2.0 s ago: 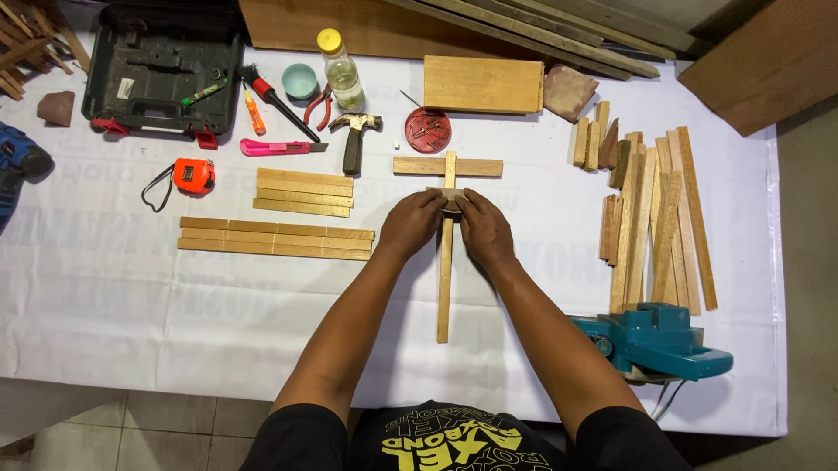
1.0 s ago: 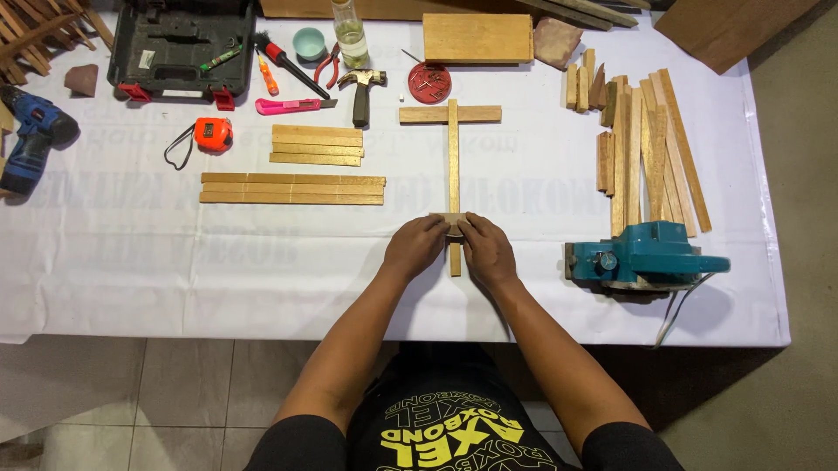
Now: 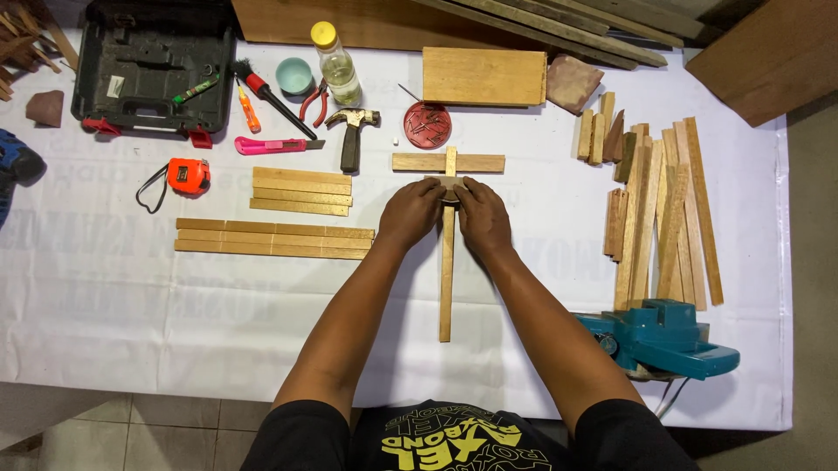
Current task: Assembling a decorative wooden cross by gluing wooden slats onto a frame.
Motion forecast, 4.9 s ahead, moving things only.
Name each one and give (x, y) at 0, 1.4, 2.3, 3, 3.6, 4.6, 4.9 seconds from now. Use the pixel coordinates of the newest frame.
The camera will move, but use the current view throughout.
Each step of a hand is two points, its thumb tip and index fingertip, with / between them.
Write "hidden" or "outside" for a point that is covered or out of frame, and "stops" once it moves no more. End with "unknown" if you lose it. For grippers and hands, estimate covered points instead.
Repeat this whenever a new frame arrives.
small sanding block: (449, 190) (443, 233) (445, 238) (439, 315) (441, 236) (444, 228) (439, 276)
left hand: (439, 204)/(442, 190) (431, 248)/(433, 234) (435, 254)/(437, 240) (430, 328)/(432, 319) (430, 249)/(432, 238) (433, 240)/(436, 230) (431, 288)/(432, 278)
right hand: (463, 205)/(457, 186) (453, 246)/(449, 229) (458, 253)/(452, 237) (453, 332)/(447, 313) (452, 249)/(448, 233) (454, 243)/(449, 225) (449, 293)/(445, 276)

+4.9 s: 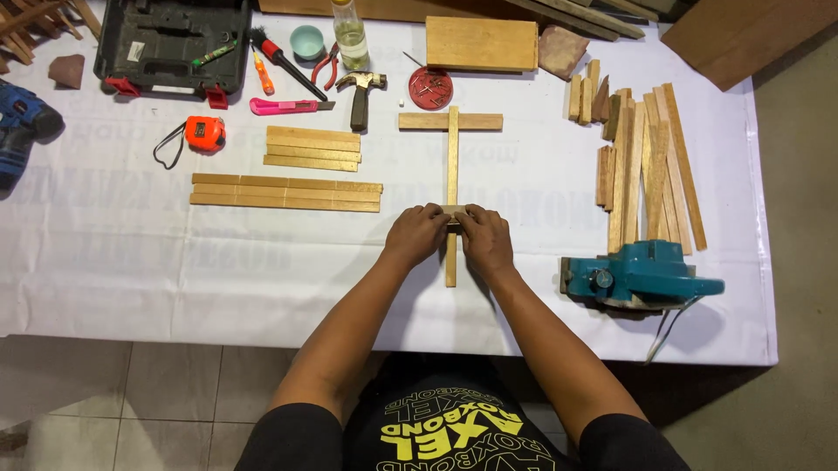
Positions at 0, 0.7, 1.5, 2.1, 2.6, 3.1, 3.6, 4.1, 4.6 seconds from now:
small sanding block: (452, 215) (451, 276) (453, 189) (458, 148) (453, 199) (453, 264) (451, 253) (452, 177) (453, 148)
left hand: (444, 227)/(445, 219) (441, 288)/(443, 280) (443, 201)/(445, 194) (449, 160)/(452, 151) (445, 212)/(446, 204) (442, 277)/(446, 268) (442, 270)/(443, 256) (444, 191)/(446, 180) (444, 161)/(446, 153)
right hand: (462, 229)/(457, 213) (462, 291)/(455, 274) (463, 200)/(458, 187) (469, 162)/(463, 147) (464, 213)/(458, 198) (462, 280)/(456, 264) (459, 270)/(453, 254) (459, 192)/(455, 175) (460, 165)/(455, 148)

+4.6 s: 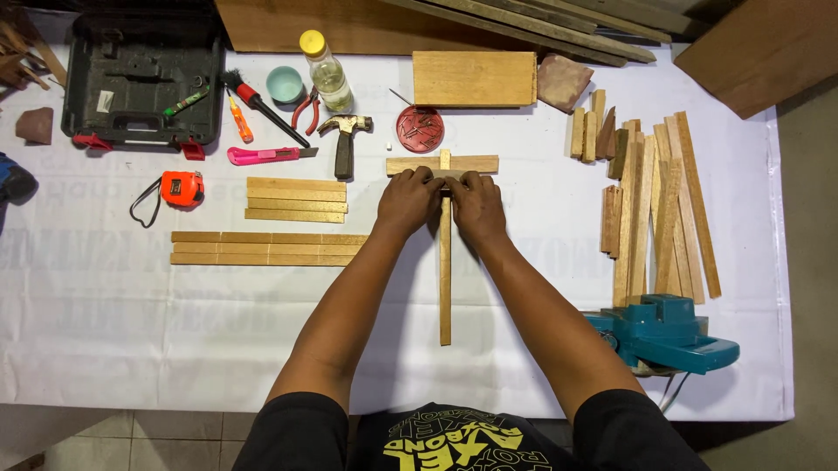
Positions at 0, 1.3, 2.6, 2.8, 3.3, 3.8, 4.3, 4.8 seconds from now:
small sanding block: (445, 178) (448, 346) (445, 180) (445, 168) (441, 219) (441, 314) (440, 361) (427, 372)
left hand: (436, 192)/(438, 182) (440, 343)/(439, 334) (436, 195)/(437, 186) (437, 183)/(439, 172) (433, 231)/(436, 220) (435, 314)/(436, 305) (435, 360)/(438, 349) (424, 367)/(424, 355)
right hand: (453, 195)/(447, 178) (454, 351)/(448, 335) (454, 197)/(447, 182) (454, 184)/(447, 170) (451, 232)/(443, 217) (448, 320)/(445, 307) (449, 364)/(446, 350) (436, 365)/(434, 351)

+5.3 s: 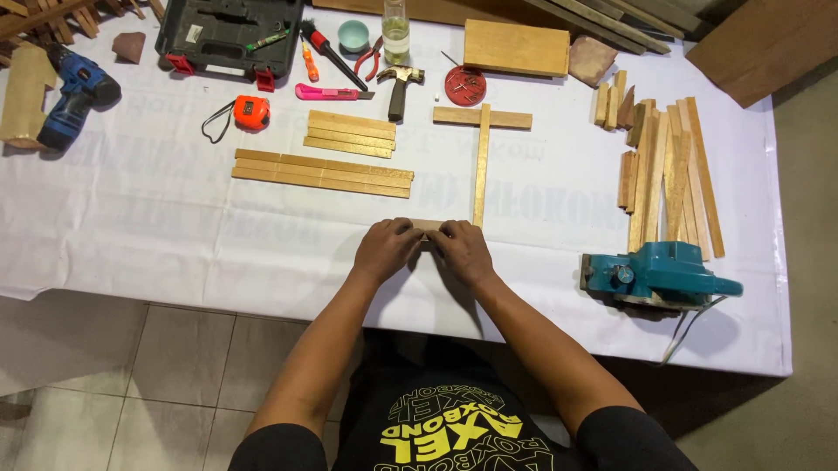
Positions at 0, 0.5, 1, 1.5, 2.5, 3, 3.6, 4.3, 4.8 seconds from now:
small sanding block: (426, 229) (442, 239) stops
long thin wooden slat: (481, 187) (481, 187) (484, 188) (490, 186) (543, 188) (558, 186) (554, 201) stops
left hand: (419, 243)/(419, 234) (447, 230)/(447, 220) (482, 184)/(474, 172) (487, 182)/(481, 168) (537, 193)/(538, 174) (545, 197)/(550, 176) (508, 199)/(512, 176) (347, 200)/(340, 174) (276, 193)/(265, 168)
right hand: (432, 246)/(429, 234) (460, 227)/(464, 221) (477, 210)/(489, 196) (484, 204)/(493, 193) (534, 210)/(545, 203) (543, 208)/(554, 202) (510, 205)/(519, 186) (352, 198)/(357, 179) (273, 187)/(271, 168)

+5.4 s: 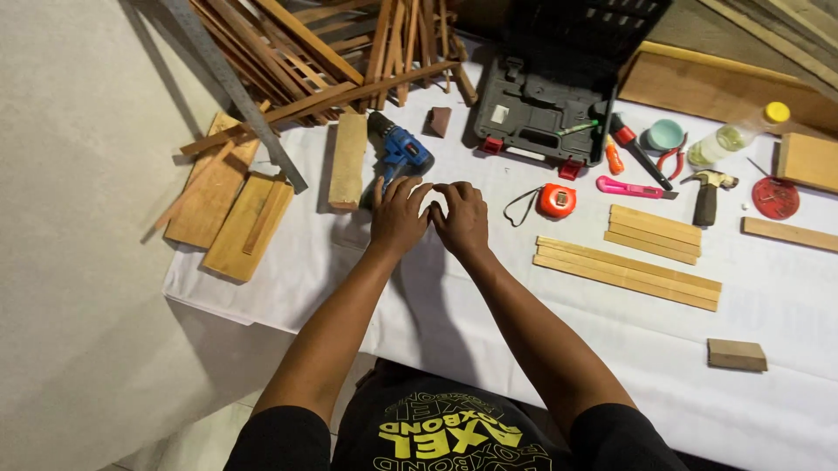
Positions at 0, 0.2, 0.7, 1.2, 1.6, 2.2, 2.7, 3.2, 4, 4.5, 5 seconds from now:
thick pale wooden block: (348, 160) (348, 160) (344, 157) (351, 159) (361, 156) (508, 209) (593, 248) (671, 267) (713, 279) (723, 282) (736, 298)
left hand: (428, 210)/(428, 184) (376, 195)/(375, 168) (335, 176)/(338, 148) (340, 178)/(340, 146) (350, 177)/(349, 143) (503, 225)/(502, 195) (591, 264)/(591, 233) (669, 282)/(671, 253) (720, 289)/(713, 262) (724, 291)/(724, 266) (666, 276)/(662, 255)
right hand: (434, 206)/(437, 186) (380, 189)/(383, 170) (341, 165)/(345, 148) (341, 163)/(344, 155) (357, 166)/(365, 149) (510, 222)/(520, 204) (595, 261)/(611, 242) (676, 281)/(693, 264) (718, 288)/(725, 270) (722, 290)/(733, 271) (669, 277)/(677, 257)

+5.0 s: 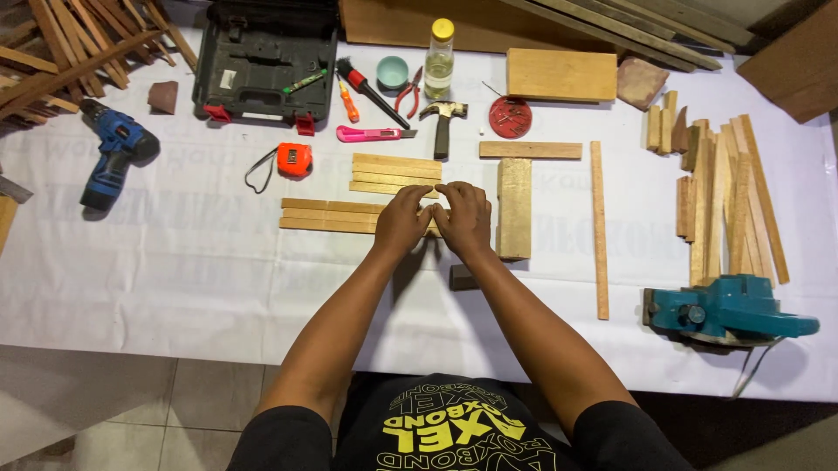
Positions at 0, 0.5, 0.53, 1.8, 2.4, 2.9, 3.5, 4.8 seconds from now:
long marked wooden slat: (367, 208) (370, 207) (369, 207) (384, 203) (466, 188) (509, 224) (515, 228) (521, 194)
left hand: (432, 208)/(429, 187) (365, 220)/(366, 205) (365, 219)/(365, 205) (375, 196)/(374, 185) (464, 189)/(448, 173) (500, 194)/(494, 182) (507, 198)/(506, 186) (514, 175)/(505, 162)
right hand: (436, 208)/(439, 187) (377, 221)/(380, 208) (376, 220)/(380, 207) (399, 214)/(403, 200) (483, 225)/(481, 212) (507, 230)/(499, 223) (519, 233)/(502, 225) (528, 193)/(513, 193)

